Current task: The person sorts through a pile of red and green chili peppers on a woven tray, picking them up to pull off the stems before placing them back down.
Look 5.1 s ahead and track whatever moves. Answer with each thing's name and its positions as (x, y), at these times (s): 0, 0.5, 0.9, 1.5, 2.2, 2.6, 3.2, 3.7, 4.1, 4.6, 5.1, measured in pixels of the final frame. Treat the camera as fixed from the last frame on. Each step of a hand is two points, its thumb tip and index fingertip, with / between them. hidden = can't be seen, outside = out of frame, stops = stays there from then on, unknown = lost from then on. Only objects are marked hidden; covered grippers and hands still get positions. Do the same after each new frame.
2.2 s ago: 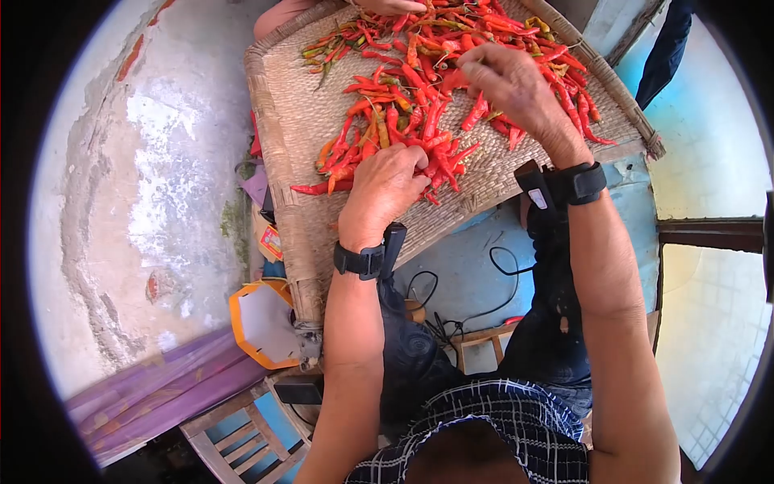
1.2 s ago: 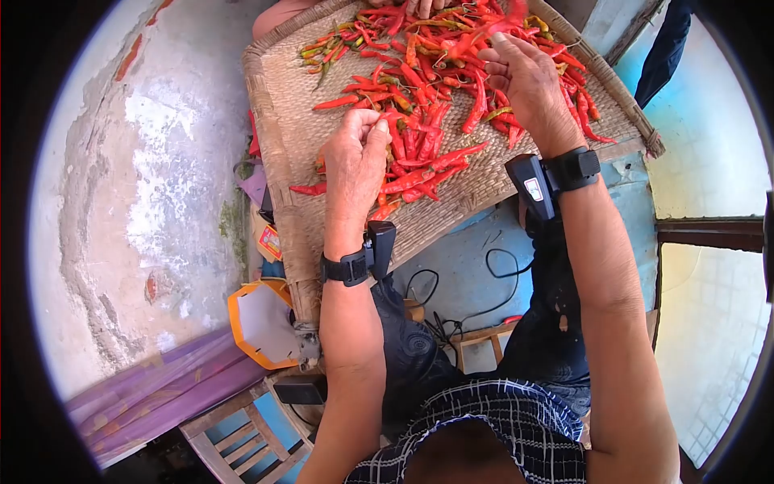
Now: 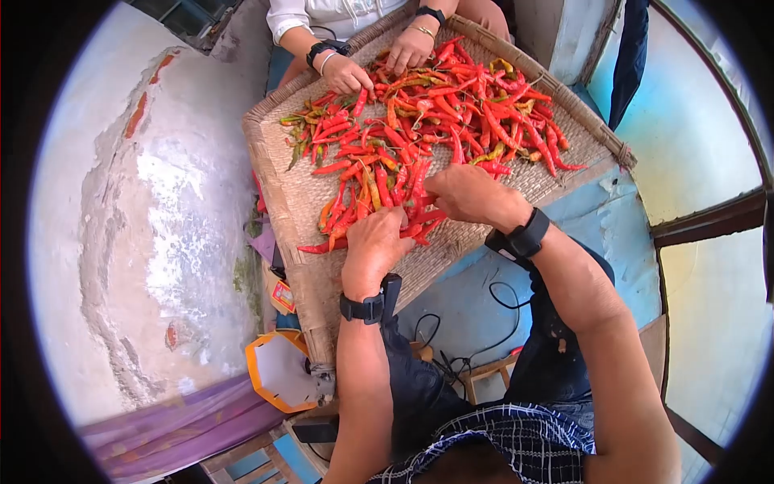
plump red chili pepper: hidden (378, 187) (359, 196) (374, 193) hidden hidden hidden hidden hidden hidden hidden
yellow-green chili pepper: hidden hidden hidden hidden hidden (371, 184) (405, 143) hidden hidden hidden hidden
red chili pepper: hidden hidden hidden hidden hidden hidden hidden (393, 180) (429, 123) hidden hidden
left hand: (408, 240)/(399, 226) (375, 197)/(368, 197) (349, 183)/(346, 178) (366, 184)/(361, 173) (389, 210)/(366, 178) (380, 206)/(363, 171) (343, 188)/(334, 173) (358, 189)/(352, 173) (347, 186)/(340, 174) (317, 187)/(324, 172) (388, 201)/(385, 192)
right hand: (444, 198)/(444, 193) (425, 188)/(410, 171) (416, 190)/(417, 189) (423, 138)/(422, 150) (394, 184)/(402, 181) (369, 197)/(375, 190) (403, 138)/(412, 142) (393, 193)/(401, 187) (433, 121)/(434, 133) (404, 191)/(406, 188) (392, 179)/(402, 193)

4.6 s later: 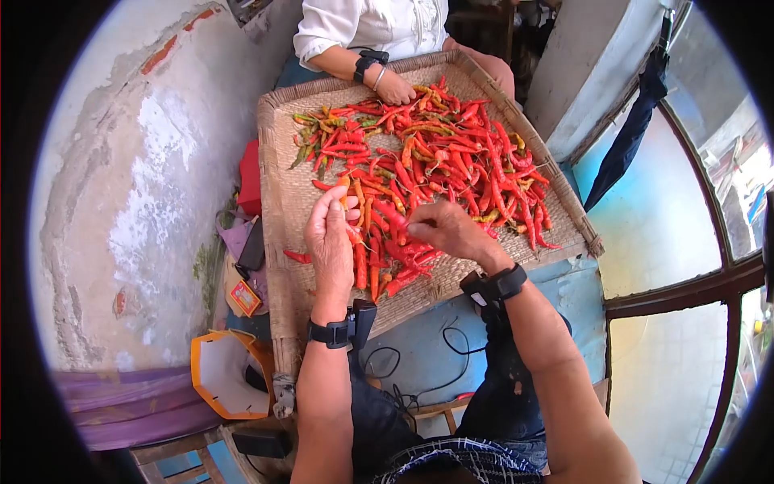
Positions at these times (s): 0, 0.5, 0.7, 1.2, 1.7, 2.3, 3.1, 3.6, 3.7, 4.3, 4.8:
orange-red chili pepper: hidden (413, 207) (441, 174) hidden hidden hidden hidden hidden hidden hidden hidden
slender red chili pepper: hidden hidden hidden hidden hidden (374, 216) (361, 204) (478, 143) hidden hidden hidden
plump orange chili pepper: hidden hidden hidden hidden hidden (386, 252) (377, 254) (376, 249) (376, 246) (372, 227) (426, 192)
left hand: (337, 200)/(346, 188) (399, 233)/(396, 224) (397, 248)/(390, 226) (401, 284)/(397, 258) (395, 279)/(393, 264) (383, 223)/(382, 216) (368, 206)/(380, 210) (367, 210)/(370, 205) (370, 211)/(373, 204) (355, 206)/(357, 197) (371, 217)/(363, 208)
right hand: (412, 228)/(413, 226) (409, 215)/(411, 230) (455, 172)/(451, 184) (416, 249)/(420, 229) (414, 250)/(416, 241) (435, 195)/(429, 197) (406, 219)/(401, 210) (459, 173)/(455, 172) (437, 205)/(441, 191) (461, 169)/(452, 174) (429, 200)/(425, 202)

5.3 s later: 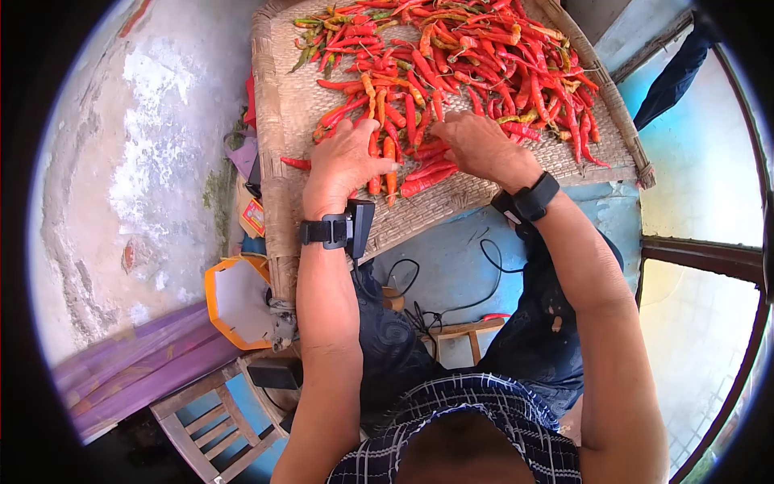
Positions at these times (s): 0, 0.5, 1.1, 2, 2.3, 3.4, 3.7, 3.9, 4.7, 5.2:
plump red chili pepper: hidden hidden hidden hidden hidden (371, 105) (371, 98) (352, 93) hidden hidden
red chili pepper: hidden hidden hidden hidden hidden hidden (393, 125) (407, 88) hidden hidden
left hand: (391, 164)/(371, 128) (386, 156)/(383, 144) (391, 111)/(388, 96) (379, 168)/(366, 132) (365, 133)/(362, 124) (375, 107)/(371, 98) (365, 104)/(363, 97) (345, 99)/(342, 86) (400, 122)/(392, 111) (395, 160)/(391, 146)
right hand: (450, 149)/(436, 131) (435, 115)/(441, 119) (437, 93)/(432, 97) (422, 157)/(418, 134) (390, 143)/(393, 136) (392, 127)/(392, 116) (401, 137)/(411, 139) (424, 108)/(431, 119) (444, 52)/(436, 62) (420, 134)/(416, 113)

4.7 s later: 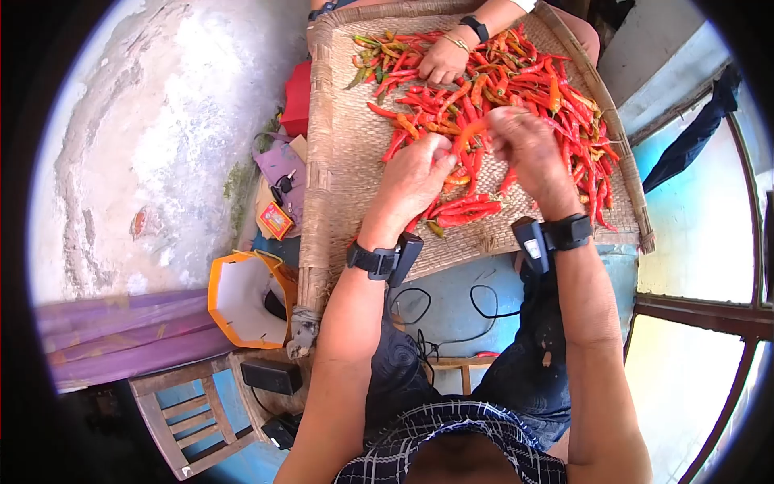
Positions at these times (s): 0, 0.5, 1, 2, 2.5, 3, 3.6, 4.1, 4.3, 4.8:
yellow-orange chili pepper: hidden hidden (420, 122) (428, 136) (434, 139) (444, 134) (440, 122) (440, 133) (412, 128) (388, 135)
left hand: (452, 162)/(445, 150) (437, 195)/(435, 181) (422, 141)/(411, 141) (448, 144)/(440, 145) (455, 148)/(447, 145) (455, 156)/(448, 145) (443, 143)/(437, 144) (445, 158)/(435, 154) (428, 147)/(428, 153) (414, 142)/(415, 147)
right hand: (505, 109)/(495, 115) (463, 176)/(463, 156) (474, 135)/(471, 131) (529, 117)/(525, 117) (491, 142)/(487, 130) (542, 97)/(530, 98) (466, 202)/(463, 192) (463, 139)/(454, 141) (491, 107)/(480, 101) (482, 184)/(469, 179)

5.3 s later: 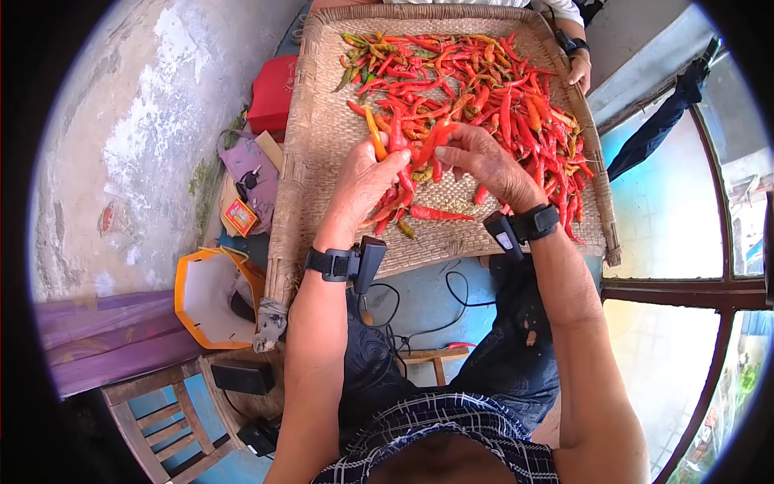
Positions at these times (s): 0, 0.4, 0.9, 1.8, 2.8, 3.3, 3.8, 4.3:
yellow-orange chili pepper: (375, 133) (382, 135) (362, 128) (365, 127) (394, 144) (397, 140) (391, 138) (377, 127)
glossy red chili pepper: (398, 143) (402, 142) (386, 132) (388, 132) (417, 160) (413, 152) (412, 142) hidden
red chili pepper: (432, 143) (475, 112) hidden hidden hidden hidden hidden hidden
long tapered red chili pepper: (438, 214) (438, 214) (438, 214) (431, 214) (427, 144) (541, 86) hidden hidden
left hand: (408, 151)/(406, 151) (412, 155)/(415, 158) (399, 133)/(400, 145) (403, 137)/(402, 138) (430, 160)/(428, 161) (427, 157)/(426, 157) (432, 152)/(431, 154) (406, 148)/(405, 137)
right hand: (437, 153)/(439, 154) (478, 122)/(473, 126) (444, 179)/(433, 164) (444, 210)/(445, 198) (437, 177)/(437, 173) (529, 108)/(517, 110) (426, 170)/(419, 150) (525, 109)/(509, 112)

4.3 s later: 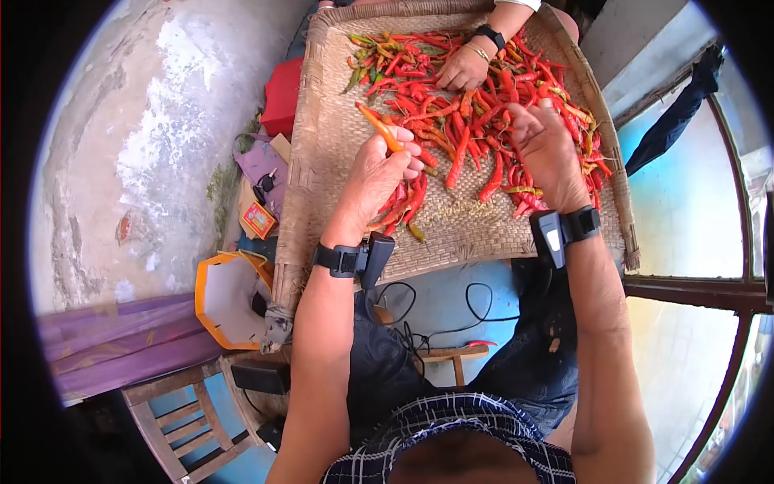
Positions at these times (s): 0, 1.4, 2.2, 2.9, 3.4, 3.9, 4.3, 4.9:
red chili pepper: hidden hidden (420, 151) (439, 136) hidden hidden hidden hidden
plump red chili pepper: hidden hidden hidden hidden (443, 146) (511, 98) hidden hidden
red chili pepper: hidden hidden hidden hidden hidden (419, 133) (449, 142) hidden
left hand: (411, 149)/(410, 137) (406, 181)/(405, 161) (412, 138)/(409, 137) (429, 161)/(427, 148) (427, 156)/(426, 150) (409, 147)/(405, 137) (426, 158)/(427, 152) (410, 152)/(410, 151)
right hand: (536, 101)/(519, 105) (414, 184)/(408, 164) (424, 174)/(424, 170) (445, 143)/(446, 157) (435, 155)/(437, 154) (520, 100)/(513, 105) (443, 140)/(442, 149) (428, 178)/(422, 163)

